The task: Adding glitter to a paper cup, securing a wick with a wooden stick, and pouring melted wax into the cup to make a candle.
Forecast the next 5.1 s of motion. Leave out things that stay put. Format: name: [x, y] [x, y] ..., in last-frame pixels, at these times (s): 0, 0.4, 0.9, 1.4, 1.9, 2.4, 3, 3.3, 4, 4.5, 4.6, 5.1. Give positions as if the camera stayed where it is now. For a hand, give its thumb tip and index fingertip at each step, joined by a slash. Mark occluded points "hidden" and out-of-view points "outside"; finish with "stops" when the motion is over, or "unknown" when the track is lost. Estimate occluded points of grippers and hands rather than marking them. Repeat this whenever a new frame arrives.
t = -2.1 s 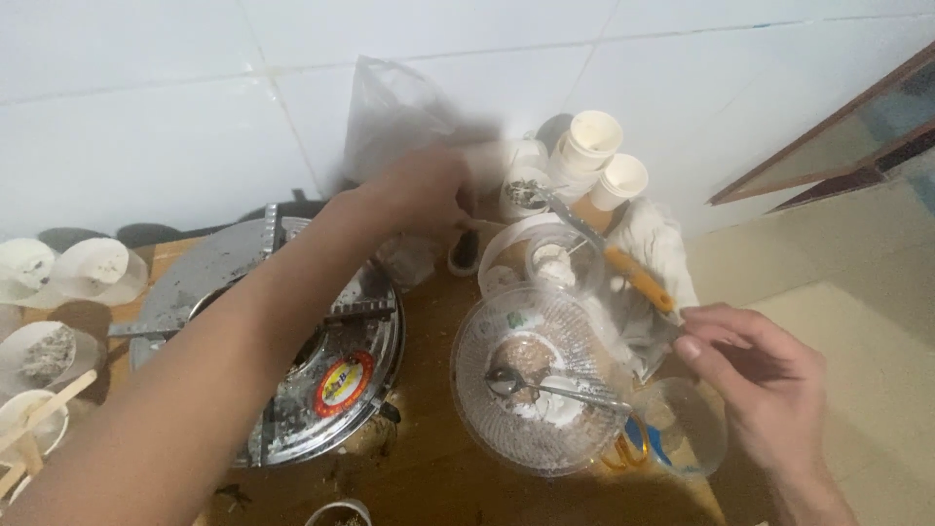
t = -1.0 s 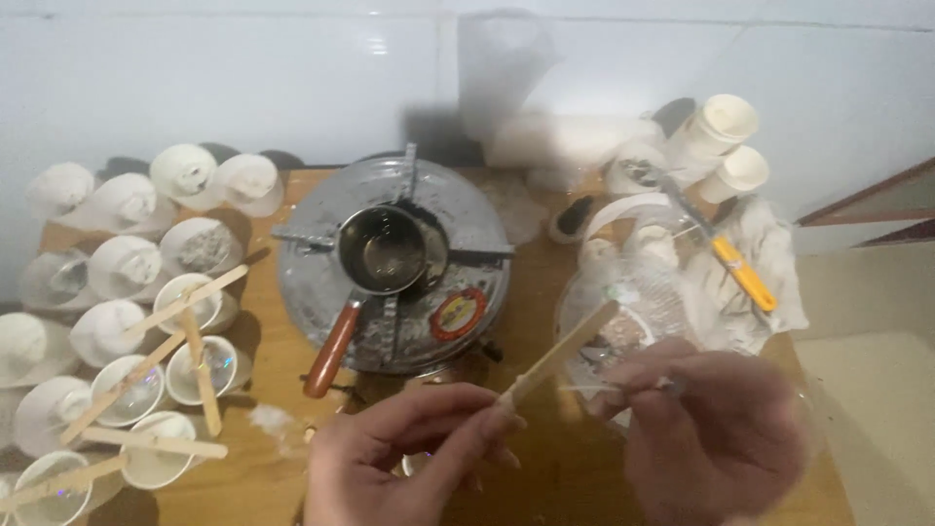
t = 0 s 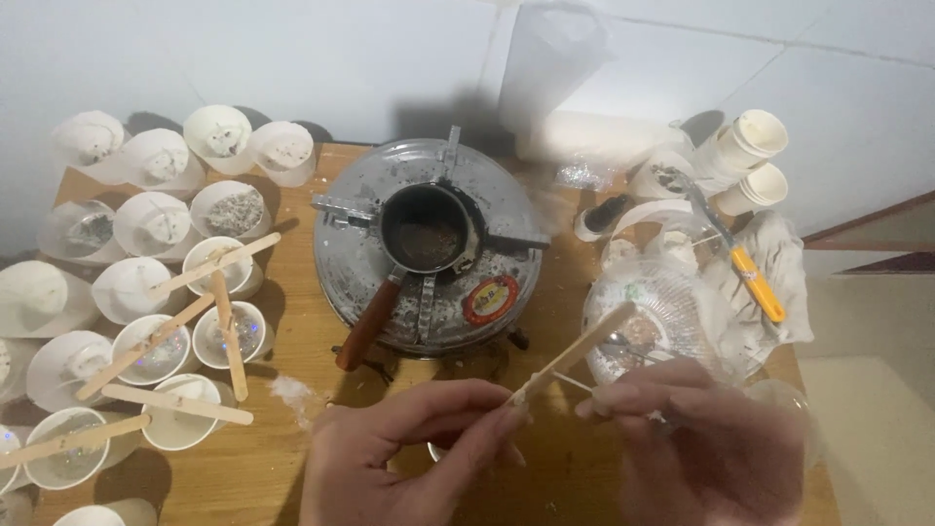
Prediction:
wooden wick-holder stick: [570, 358] [561, 357] [581, 375] [583, 386] [582, 388] [596, 401] [529, 365] [502, 389] [471, 407] [518, 389] [520, 388] [519, 402]
candle wick with metal tab: [599, 393] [585, 400] [615, 420] [618, 427] [604, 443] [570, 411] [495, 372] [488, 399] [496, 390] [536, 401] [540, 398] [535, 405]
left hand: [516, 410]/[513, 406] [510, 416]/[506, 407] [528, 429]/[520, 419] [528, 446]/[518, 428] [531, 448]/[522, 434] [527, 449]/[526, 437] [462, 422]/[463, 403] [436, 482]/[456, 425] [435, 456]/[400, 402] [528, 466]/[500, 412] [529, 463]/[504, 411] [528, 463]/[502, 442]
right hand: [632, 409]/[628, 394] [648, 478]/[665, 409] outside/[701, 418] [657, 509]/[630, 424] outside/[686, 480] [583, 436]/[613, 431] [547, 403]/[581, 375] [539, 401]/[547, 350] [496, 394]/[490, 393] [552, 388]/[540, 386] [550, 386]/[539, 387] [538, 403]/[532, 423]

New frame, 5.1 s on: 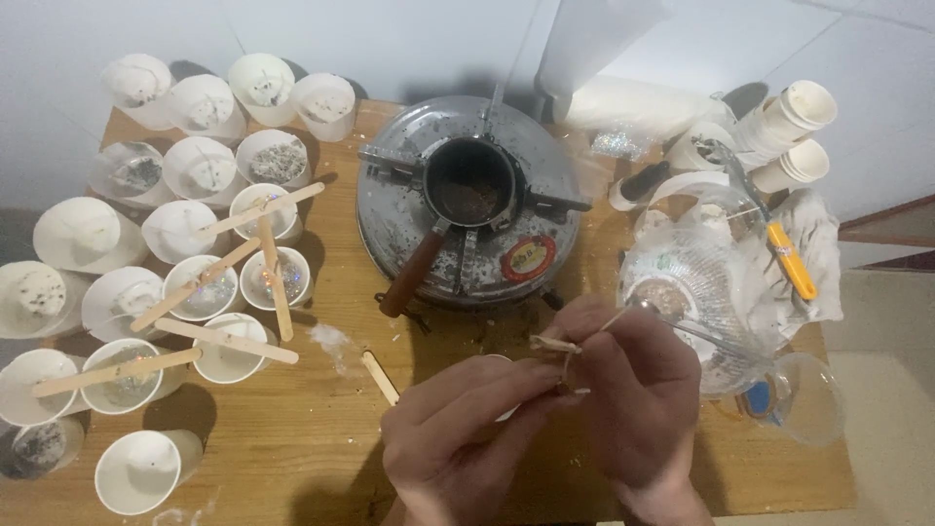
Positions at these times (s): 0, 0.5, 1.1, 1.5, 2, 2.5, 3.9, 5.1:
wooden wick-holder stick: [561, 345] [570, 345] [570, 336] [574, 334] [516, 346] [490, 382] stops
left hand: [577, 392]/[556, 369] [574, 390]/[552, 374] [566, 380]/[538, 367] [580, 402]/[528, 351] [478, 350]/[486, 346] [464, 372]/[461, 413] [451, 374]/[448, 421] [456, 369]/[436, 428]
right hand: [579, 346]/[574, 364] [585, 345]/[575, 354] [593, 354]/[576, 355] [595, 350]/[586, 349] [540, 371]/[546, 354] [510, 396]/[501, 376] [491, 396]/[495, 377] [514, 372]/[513, 363]

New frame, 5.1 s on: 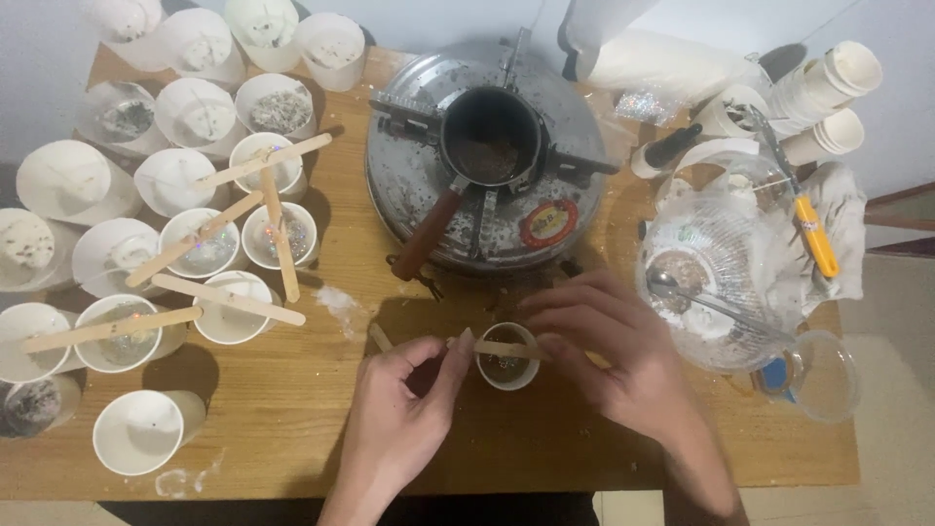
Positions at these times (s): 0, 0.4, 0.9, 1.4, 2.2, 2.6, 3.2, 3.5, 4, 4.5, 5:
left hand: [472, 337]/[450, 396] [455, 333]/[451, 372] [455, 337]/[455, 370] [458, 335]/[455, 372] [461, 335]/[458, 377] [461, 335]/[456, 376] [457, 336]/[457, 376] [459, 338]/[460, 375] [458, 339]/[453, 386] [457, 338]/[452, 395] [455, 341]/[446, 398]
right hand: [536, 341]/[533, 332] [544, 366]/[552, 337] [549, 368]/[560, 354] [523, 399]/[528, 344] [510, 419]/[511, 354] [518, 422]/[531, 335] [519, 417]/[524, 346] [518, 415]/[525, 341] [543, 362]/[544, 338] [547, 360]/[550, 331] [548, 360]/[547, 329]

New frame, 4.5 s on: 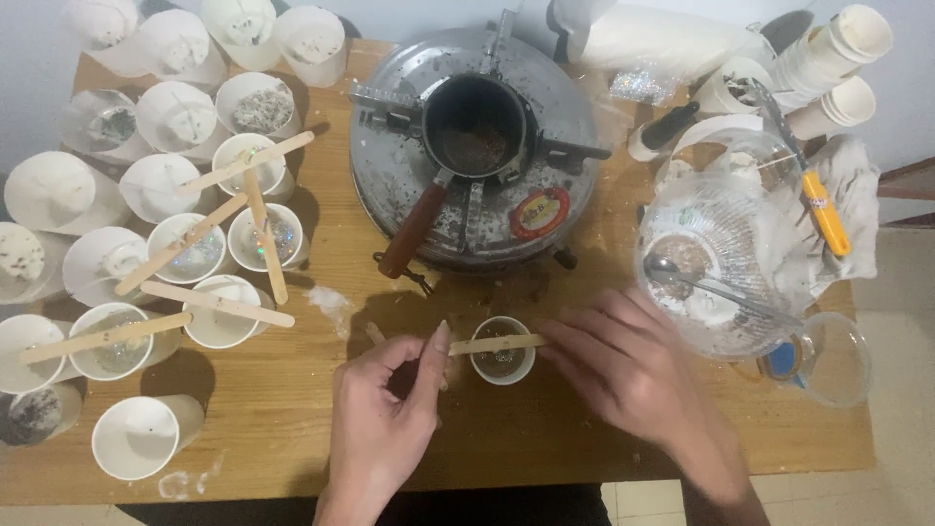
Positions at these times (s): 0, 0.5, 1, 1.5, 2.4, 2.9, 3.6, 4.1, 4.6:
left hand: [446, 336]/[443, 393] [444, 338]/[437, 396] [443, 338]/[445, 392] [438, 338]/[446, 389] [435, 338]/[438, 390] [424, 336]/[429, 395] [335, 401]/[341, 463] [310, 406]/[325, 466] [309, 409]/[329, 458]
right hand: [540, 354]/[541, 324] [541, 354]/[538, 323] [536, 362]/[538, 330] [536, 366]/[542, 333] [528, 390]/[544, 320] [521, 396]/[537, 319] [492, 419]/[501, 313] [482, 413]/[487, 312] [484, 402]/[486, 315]

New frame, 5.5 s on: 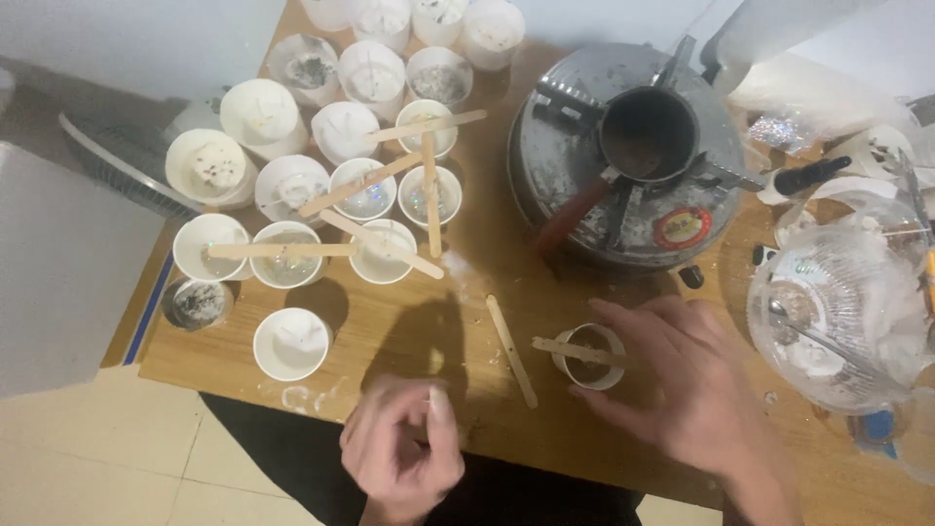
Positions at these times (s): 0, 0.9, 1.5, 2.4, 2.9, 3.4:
wooden wick-holder stick: [584, 354] [446, 385] [358, 378] [299, 365] [276, 364] [249, 343]
paper cup with glittery melted wax: [592, 357] [450, 386] [366, 378] [312, 366] [297, 363] [268, 348]
paper cup with solid white candle: [292, 343] [234, 392] [116, 466] [121, 458] [134, 442] [146, 426]
left hand: [437, 391]/[422, 399] [266, 394]/[169, 393] [164, 453]/[42, 477] [167, 448]/[43, 470] unknown
right hand: [579, 393]/[596, 310] [429, 415]/[421, 340] [336, 417]/[327, 339] [285, 405]/[268, 321] [281, 404]/[258, 318] [255, 370]/[243, 295]

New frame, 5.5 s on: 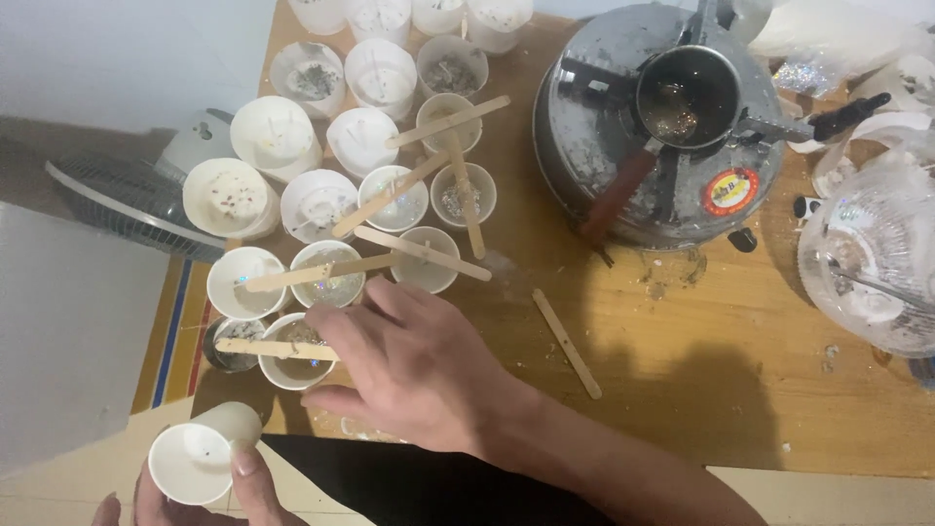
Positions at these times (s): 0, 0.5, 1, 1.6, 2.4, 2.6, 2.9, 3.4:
paper cup with solid white candle: hidden [298, 459] [433, 373] [409, 348] [413, 337] stops
small metal pot with wooden handle: [688, 98] [688, 98] [688, 98] [688, 98] [688, 98] [688, 98] [688, 98] [701, 83]
right hand: [308, 392]/[320, 321] [419, 424]/[455, 332] [492, 416]/[511, 376] [516, 411]/[538, 384] [791, 242]/[789, 253] [799, 287]/[795, 303] outside/[928, 363] outside

